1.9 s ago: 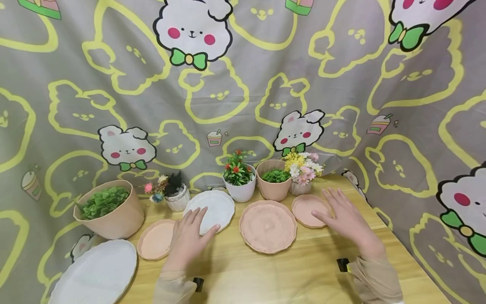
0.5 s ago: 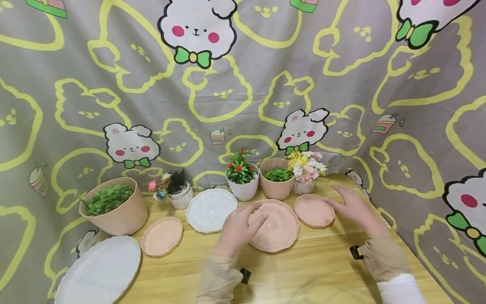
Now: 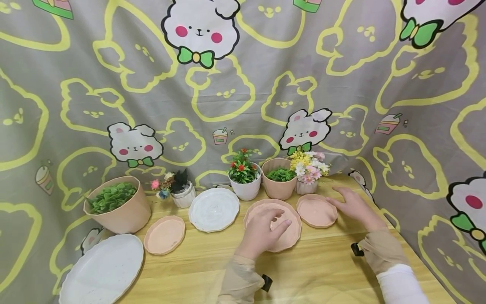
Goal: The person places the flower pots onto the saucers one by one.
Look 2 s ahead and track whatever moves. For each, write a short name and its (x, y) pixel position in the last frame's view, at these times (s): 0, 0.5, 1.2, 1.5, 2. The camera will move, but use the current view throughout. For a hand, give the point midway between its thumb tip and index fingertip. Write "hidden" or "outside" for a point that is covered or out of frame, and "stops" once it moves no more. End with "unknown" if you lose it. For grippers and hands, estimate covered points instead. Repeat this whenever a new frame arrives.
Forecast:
left hand: (288, 219) (302, 223) (308, 222) (305, 219) (306, 216)
right hand: (332, 193) (329, 191) (323, 184) (321, 184) (317, 181)

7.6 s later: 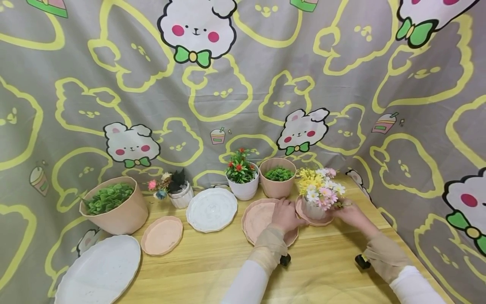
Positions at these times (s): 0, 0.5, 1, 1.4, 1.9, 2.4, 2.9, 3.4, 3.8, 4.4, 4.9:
small white pot of yellow, pink and white flowers: (317, 193) (317, 193) (318, 193) (322, 193) (327, 192) (332, 191) (335, 191) stops
small pink saucer: (315, 211) (315, 211) (316, 211) (319, 211) (324, 210) (328, 209) (331, 208) stops
left hand: (303, 215) (302, 216) (303, 216) (307, 216) (311, 215) (315, 214) (319, 214) (319, 214) (315, 210) (297, 202) (282, 202)
right hand: (331, 209) (334, 210) (337, 215) (340, 214) (345, 214) (349, 214) (353, 213) (354, 212) (355, 211) (343, 217) (329, 219)

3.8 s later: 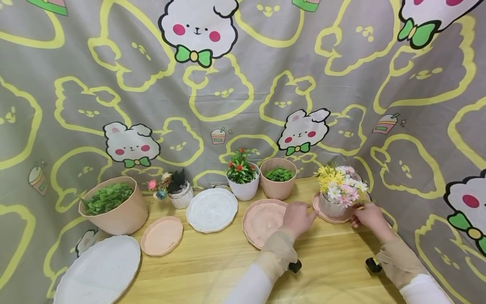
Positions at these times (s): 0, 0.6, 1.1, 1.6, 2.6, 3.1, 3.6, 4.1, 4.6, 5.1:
left hand: (316, 211) (298, 203) (283, 203) (268, 202) (251, 206) (245, 210) (244, 218) (244, 221) stops
right hand: (356, 212) (344, 217) (330, 220) (319, 219) (303, 212) (301, 208) (300, 199) (297, 187) (297, 176) (298, 171)

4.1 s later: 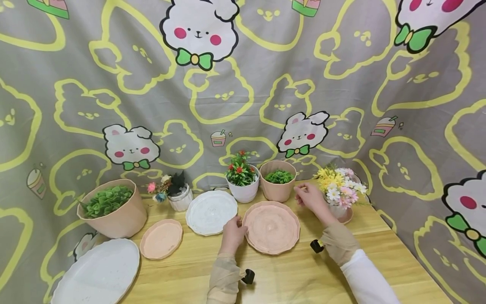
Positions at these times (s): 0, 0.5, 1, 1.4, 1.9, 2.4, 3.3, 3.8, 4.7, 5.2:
right hand: (297, 189) (297, 178) (298, 173) (297, 172) (296, 172) (296, 174) (297, 174) (298, 173) (299, 176) (298, 177)

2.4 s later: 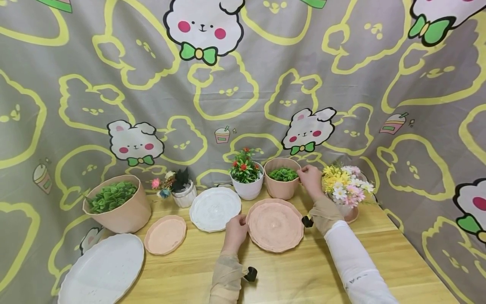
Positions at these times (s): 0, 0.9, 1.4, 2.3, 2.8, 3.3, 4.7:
medium pink pot with green plant: (283, 179) (283, 177) (283, 177) (284, 180) (282, 182) (283, 186) (279, 202)
right hand: (301, 172) (302, 171) (303, 171) (304, 174) (303, 175) (304, 179) (302, 194)

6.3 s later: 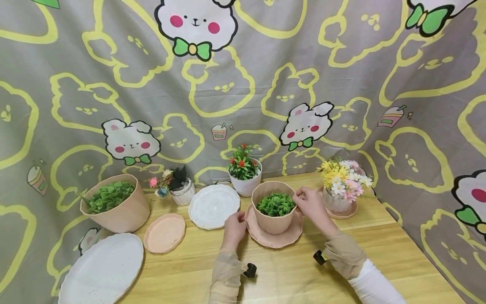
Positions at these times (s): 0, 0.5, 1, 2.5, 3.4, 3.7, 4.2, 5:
medium pink pot with green plant: (274, 208) (274, 208) (274, 208) (274, 208) (283, 199) (284, 196) (285, 191) (289, 186)
large pink scalloped saucer: (274, 223) (274, 223) (273, 223) (274, 223) (282, 213) (283, 210) (284, 205) (288, 199)
left hand: (246, 220) (246, 221) (246, 220) (244, 232) (258, 227) (262, 224) (263, 221) (267, 220)
right hand: (296, 198) (295, 198) (296, 198) (303, 232) (309, 225) (309, 222) (309, 218) (309, 212)

